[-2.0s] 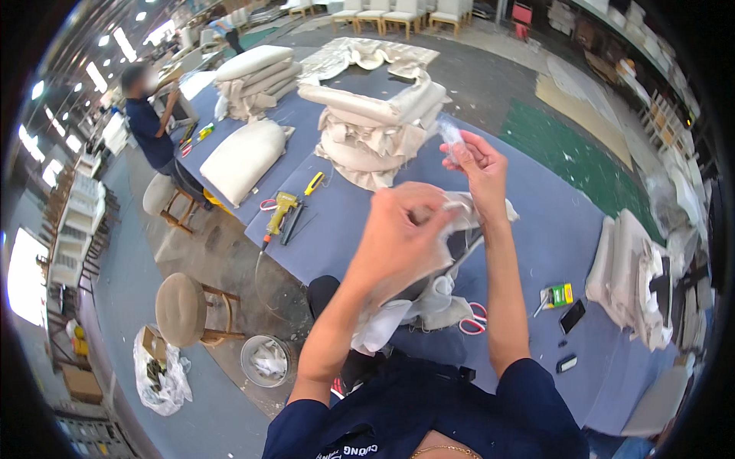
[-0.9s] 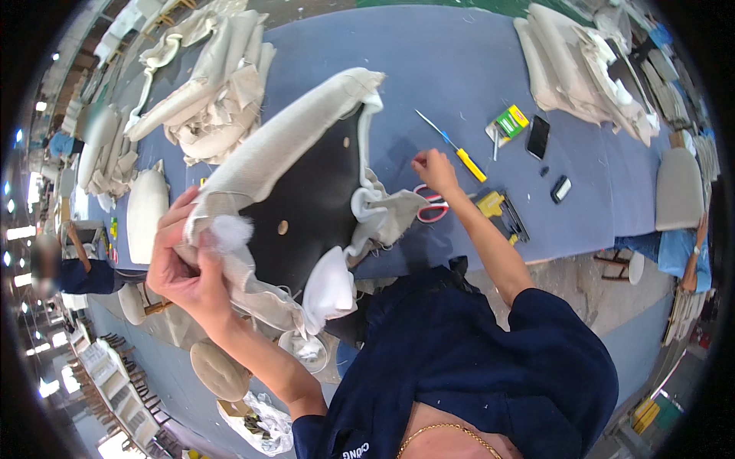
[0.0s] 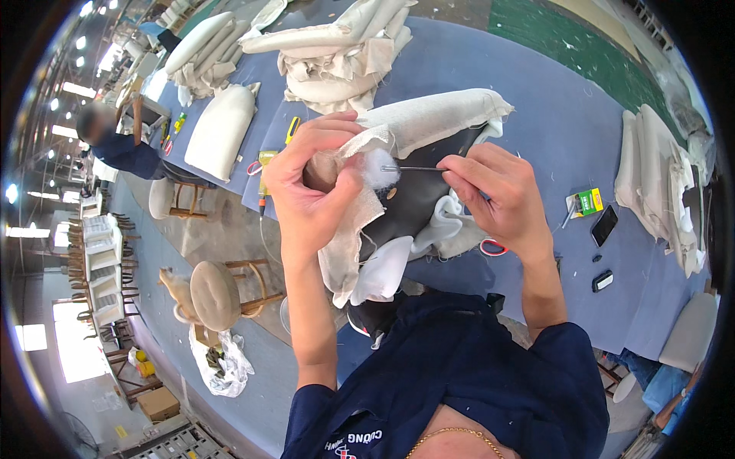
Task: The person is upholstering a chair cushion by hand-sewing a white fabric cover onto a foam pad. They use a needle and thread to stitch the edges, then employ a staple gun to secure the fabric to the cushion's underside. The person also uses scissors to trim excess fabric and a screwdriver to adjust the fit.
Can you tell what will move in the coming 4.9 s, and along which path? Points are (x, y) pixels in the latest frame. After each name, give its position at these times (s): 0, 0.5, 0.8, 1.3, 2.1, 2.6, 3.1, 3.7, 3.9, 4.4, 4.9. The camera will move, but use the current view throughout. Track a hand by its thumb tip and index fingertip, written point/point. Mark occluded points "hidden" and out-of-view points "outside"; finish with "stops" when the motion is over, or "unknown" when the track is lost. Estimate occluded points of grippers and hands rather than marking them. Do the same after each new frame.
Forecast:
cushion with off-white fabric cover and black underside: (402, 189) (402, 190) (413, 182) (413, 185) (454, 212) (450, 226) (422, 230) (427, 235) (429, 234) (434, 224) (501, 236)
thin dark metal stuffing rod: (436, 170) (437, 175) (436, 192) (444, 205) (514, 241) hidden hidden hidden hidden hidden hidden
left hand: (353, 165)/(355, 140) (370, 184)/(370, 164) (384, 203)/(397, 185) (383, 204)/(397, 180) (452, 267)/(456, 180) (485, 298)/(464, 197) (482, 276)/(452, 189) (464, 264)/(446, 192) (460, 263)/(446, 207) (481, 287)/(463, 218) (549, 341)/(564, 303)
right hand: (447, 176)/(447, 165) (439, 184)/(448, 179) (428, 201)/(438, 192) (449, 210)/(460, 207) (506, 251)/(515, 243) (536, 291)/(540, 252) (513, 248)/(518, 242) (521, 237)/(528, 230) (510, 237)/(515, 221) (525, 279)/(527, 254) (566, 336)/(573, 324)

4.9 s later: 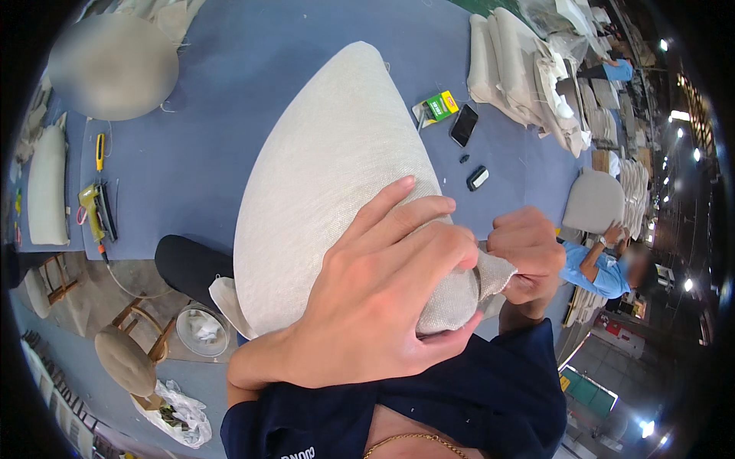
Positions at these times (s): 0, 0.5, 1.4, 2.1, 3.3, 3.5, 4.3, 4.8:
cushion with off-white fabric cover and black underside: (339, 201) (340, 197) (354, 195) (207, 183) (189, 151) (187, 161) (215, 169) (205, 171)
thin dark metal stuffing rod: hidden hidden hidden hidden (407, 128) (428, 101) (310, 69) (236, 81)
tuft of white fiber stuffing: hidden hidden hidden hidden (345, 129) (333, 94) (183, 119) (201, 118)
left hand: (460, 310)/(467, 272) (455, 315)/(460, 281) (449, 320)/(458, 288) (193, 228)/(120, 164) (160, 182)/(106, 169) (222, 221)/(123, 214) (127, 116)/(154, 75) (116, 141)/(138, 134)
right hand: (479, 292)/(481, 268) (476, 282)/(480, 265) (469, 294)/(477, 276) (367, 164)/(365, 166) (383, 104)/(367, 144) (339, 85)/(320, 98) (189, 126)/(176, 104) (182, 135)/(211, 110)

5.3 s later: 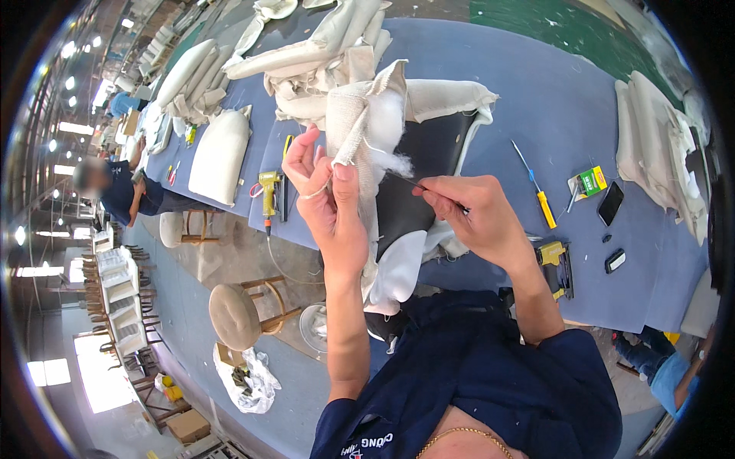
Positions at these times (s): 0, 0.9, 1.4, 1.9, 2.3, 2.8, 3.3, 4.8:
cushion with off-white fabric cover and black underside: (396, 184) (399, 194) (439, 191) (470, 217) (471, 211) (474, 200) (477, 195) (474, 192)
thin dark metal stuffing rod: (423, 187) (425, 194) (492, 231) (539, 248) hidden hidden hidden hidden
left hand: (345, 161)/(352, 162) (363, 180)/(364, 179) (466, 236)/(454, 200) (515, 198)/(536, 130) (513, 213)/(542, 173) (522, 209)/(539, 180) (529, 217)/(542, 187) (516, 178)/(513, 159)
right hand: (435, 190)/(426, 184) (427, 203)/(423, 204) (464, 225)/(461, 216) (511, 228)/(512, 230) (518, 251)/(516, 245) (512, 252)/(511, 238) (510, 264)/(517, 259) (498, 257)/(498, 251)

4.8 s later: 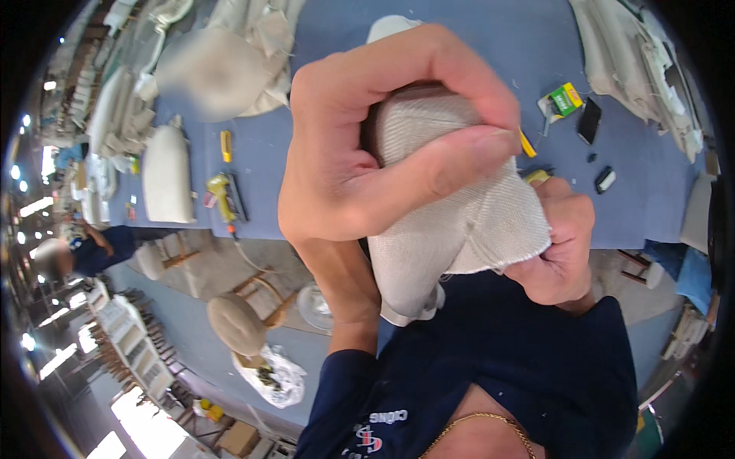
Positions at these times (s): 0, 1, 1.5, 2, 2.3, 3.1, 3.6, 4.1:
cushion with off-white fabric cover and black underside: (431, 195) (409, 196) (464, 182) (499, 182) (456, 183) (393, 243) (358, 274) (318, 299)
left hand: (500, 162)/(487, 122) (452, 85)/(450, 76) (505, 25)/(501, 32) (528, 40)/(520, 41) (407, 20)/(412, 39) (436, 203)/(424, 154) (425, 248)/(411, 188) (348, 268)/(302, 212)
right hand: (484, 256)/(483, 245) (464, 211)/(466, 226) (489, 197)/(496, 211) (507, 208)/(499, 229) (456, 188)/(458, 206) (464, 257)/(482, 252) (463, 261)/(481, 267) (474, 271)/(494, 277)

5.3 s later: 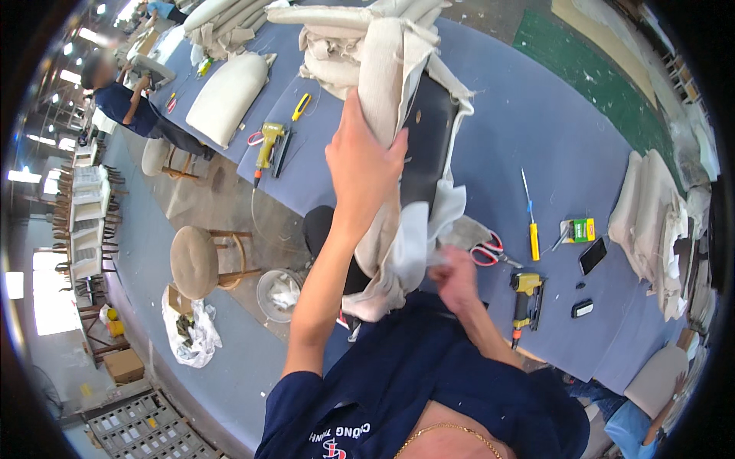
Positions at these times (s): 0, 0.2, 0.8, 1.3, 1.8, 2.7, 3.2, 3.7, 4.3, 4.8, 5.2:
cushion with off-white fabric cover and black underside: (408, 166) (408, 171) (431, 188) (400, 189) (398, 190) (394, 188) (397, 196) (398, 184) (396, 187) (409, 189) (459, 204)
thin dark metal stuffing rod: hidden hidden (526, 195) (440, 164) (449, 141) (463, 137) (469, 135) (474, 186) (411, 160) (433, 159) (507, 212)
small wisp of white fiber stuffing: (438, 259) (538, 239) (515, 205) (423, 154) (408, 130) hidden hidden hidden hidden hidden hidden
left hand: (400, 133)/(359, 90) (394, 153)/(356, 105) (439, 139)/(433, 125) (377, 105)/(385, 99) (381, 120)/(381, 103) (381, 130)/(378, 116) (418, 146)/(414, 136) (389, 146)/(386, 139) (361, 135)/(361, 129) (416, 152)/(409, 147) (490, 216)/(480, 185)
right hand: (447, 247)/(445, 258) (560, 227)/(549, 245) (539, 163)/(518, 168) (443, 100)/(415, 91) (430, 129)/(405, 121) (425, 133)/(418, 121) (422, 128)/(428, 117) (461, 190)/(449, 163) (423, 175)/(420, 162) (433, 167)/(429, 169) (505, 219)/(497, 224)

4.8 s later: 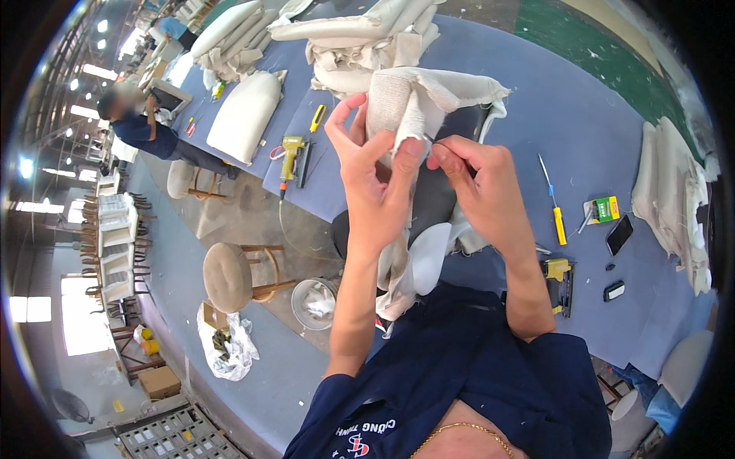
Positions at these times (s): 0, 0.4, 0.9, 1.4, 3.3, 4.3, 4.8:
cushion with off-white fabric cover and black underside: (419, 178) (467, 185) (472, 181) (485, 122) (491, 93) (464, 157) (395, 238)
thin dark metal stuffing rod: (440, 148) (518, 191) hidden hidden hidden (552, 192) (502, 222)
left hand: (421, 142)/(415, 138) (498, 193)/(483, 164) (544, 166)/(563, 136) (540, 102)/(548, 81) (519, 45)/(538, 81) (491, 94)/(516, 121) (458, 158)/(446, 114)
right hand: (440, 155)/(438, 158) (517, 198)/(511, 204) (552, 208)/(546, 219) (550, 160)/(550, 177) (550, 151)/(552, 156) (525, 190)/(529, 203) (506, 239)/(511, 248)

